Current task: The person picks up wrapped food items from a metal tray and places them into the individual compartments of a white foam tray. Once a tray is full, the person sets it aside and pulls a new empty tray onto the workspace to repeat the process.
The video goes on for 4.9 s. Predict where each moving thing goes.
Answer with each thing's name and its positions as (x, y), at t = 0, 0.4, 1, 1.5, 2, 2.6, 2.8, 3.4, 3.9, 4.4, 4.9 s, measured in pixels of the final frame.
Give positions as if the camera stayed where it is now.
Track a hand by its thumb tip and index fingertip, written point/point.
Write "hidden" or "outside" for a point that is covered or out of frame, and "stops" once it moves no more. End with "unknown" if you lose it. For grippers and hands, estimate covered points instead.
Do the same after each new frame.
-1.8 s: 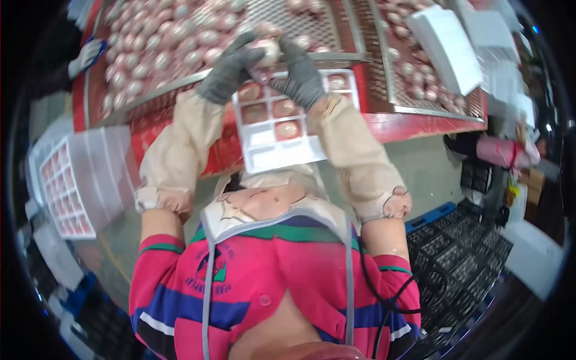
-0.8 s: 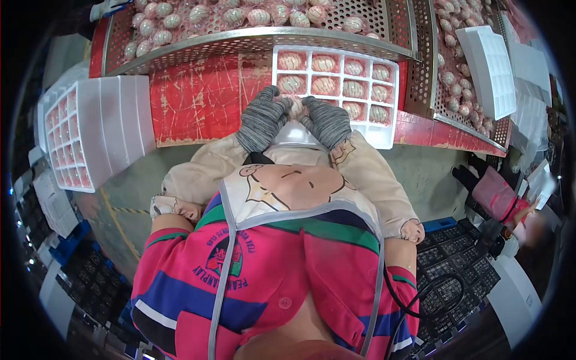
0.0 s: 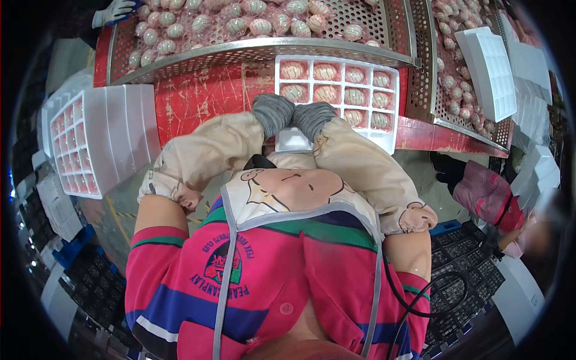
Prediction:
egg in red-printed wrapper: hidden hidden (318, 63) (294, 143) (294, 139) stops
left hand: (285, 116)/(280, 115) (326, 23)/(338, 16) (311, 78)/(318, 61) (285, 153)/(283, 133) (281, 147)/(278, 140) (368, 40)/(367, 29) (377, 42)/(378, 27) (316, 155)/(328, 136) (322, 137)/(326, 126) (346, 13)/outside (363, 149)/(372, 134)
right hand: (301, 119)/(307, 117) (303, 132)/(308, 123) (324, 122)/(327, 105) (298, 145)/(303, 128) (306, 143)/(307, 134) (306, 137)/(308, 134) (325, 142)/(327, 133) (339, 151)/(345, 135) (335, 142)/(341, 136) (338, 141)/(342, 136) (395, 146)/(395, 139)

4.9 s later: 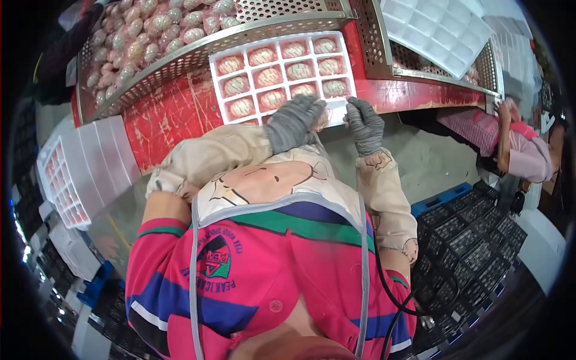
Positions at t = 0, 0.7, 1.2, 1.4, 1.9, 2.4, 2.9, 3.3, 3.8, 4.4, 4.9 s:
egg in red-printed wrapper: (317, 119) (305, 115) stops
egg in red-printed wrapper: hidden hidden hidden hidden (337, 79) (339, 109) (339, 108) (336, 107) (336, 113) (332, 112) (333, 108)
left hand: (314, 121)/(321, 102) (302, 123)/(296, 118) unknown
right hand: (349, 109)/(349, 102) (317, 118)/(314, 113) unknown

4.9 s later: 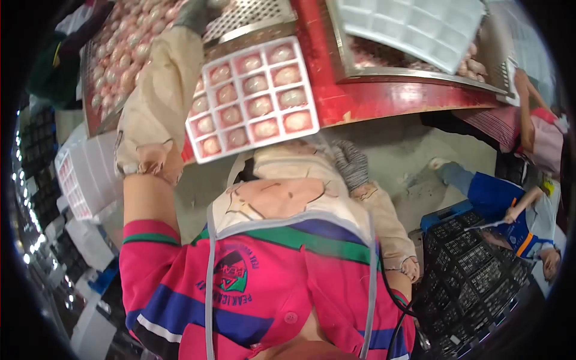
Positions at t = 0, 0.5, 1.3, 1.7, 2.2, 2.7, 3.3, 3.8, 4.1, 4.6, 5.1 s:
white foam compartment tray: (246, 99) (246, 99) (245, 101) (194, 153) (232, 107) (225, 120) (72, 217) (61, 203) (65, 193) (68, 188) (60, 194)
white foam compartment tray: (409, 22) (409, 22) (435, 7) (252, 53) outside outside outside outside outside outside outside
left hand: outside (238, 40)/(225, 13) (214, 161)/(195, 161) (171, 139)/(165, 130) (184, 111)/(184, 106) (186, 146)/(182, 142) (67, 247)/(63, 236) (96, 244)/(93, 243) (110, 256)/(108, 255) (66, 207)/(65, 204) (46, 146)/(44, 134)
right hand: (338, 150)/(338, 143) (390, 113)/(392, 106) (462, 43)/(467, 41) (368, 50)/(386, 26) (341, 61)/(349, 48) (257, 88)/(257, 76) (83, 167)/(89, 155) (61, 201)/(65, 189) (65, 199)/(68, 189) (76, 192)/(68, 174) (277, 6)/outside

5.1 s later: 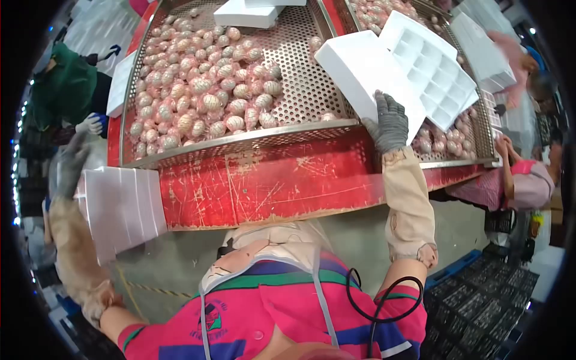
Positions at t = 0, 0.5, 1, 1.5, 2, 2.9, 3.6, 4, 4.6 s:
white foam compartment tray: (369, 81) (328, 167) (306, 181) stops
egg in red-printed wrapper: hidden hidden hidden (326, 108) (390, 179) (412, 213) (417, 210) (420, 208) (424, 200)
left hand: (85, 149)/(85, 133) (241, 79)/(240, 67) (287, 77)/(285, 69) (319, 91)/(332, 98) (397, 184)/(392, 165) (425, 214)/(419, 204) (420, 222)/(421, 199) (424, 222)/(422, 200) (418, 213)/(420, 182)
right hand: (369, 118)/(380, 93) (363, 207)/(359, 197) (327, 220)/(321, 209) (328, 222)/(321, 215) (388, 193)/(380, 183) (423, 199)/(418, 195) (423, 215)/(426, 201) (426, 213)/(428, 201) (431, 214)/(423, 187)

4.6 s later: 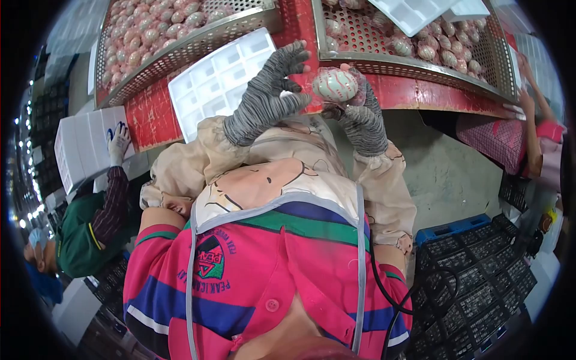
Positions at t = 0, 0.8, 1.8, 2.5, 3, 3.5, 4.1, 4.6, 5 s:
egg in red-printed wrapper: (336, 85) (248, 40) (252, 40) (249, 53) stops
egg in red-printed wrapper: hidden (212, 16) (212, 16) (219, 34) (225, 50) (223, 57) stops
egg in red-printed wrapper: hidden hidden (245, 15) (245, 15) (245, 15) (245, 15) (237, 2) outside (201, 47)
left hand: (313, 103)/(305, 48) (244, 44)/(239, 40) (235, 42)/(237, 44) (210, 5)/(207, 5) (217, 58)/(218, 38) (213, 64)/(210, 52) (254, 9)/(255, 6) outside (185, 39)/(197, 41)
right hand: (347, 109)/(342, 68) (254, 43)/(256, 29) (254, 46)/(261, 36) (254, 52)/(261, 45) (248, 51)/(253, 43) (210, 54)/(211, 43) (235, 62)/(236, 53) (261, 74)/(262, 68) (206, 52)/(214, 43)

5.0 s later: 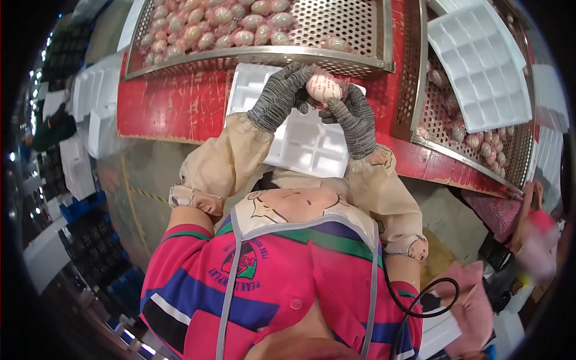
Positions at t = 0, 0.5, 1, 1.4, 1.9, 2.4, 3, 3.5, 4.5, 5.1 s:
egg in red-printed wrapper: (324, 88) (287, 81) stops
egg in red-printed wrapper: (335, 44) (335, 44) (335, 44) (335, 44) (344, 77) (352, 116) (342, 115) (338, 116) hidden hidden
left hand: (309, 68)/(315, 73) (281, 92)/(278, 71) (271, 86)/(268, 74) (269, 78)/(269, 73) (351, 45)/(353, 41) (344, 130)/(354, 102) (333, 121)/(329, 113) (326, 22)/(321, 10) (300, 116)/(302, 99) (300, 108)/(297, 103)
right hand: (331, 99)/(333, 85) (306, 92)/(307, 80) (291, 83)/(295, 79) (293, 82)/(295, 77) (311, 121)/(310, 104) (368, 138)/(374, 124) (347, 127)/(356, 115) (344, 121)/(351, 115) (314, 118)/(323, 106) (313, 109)/(321, 105)

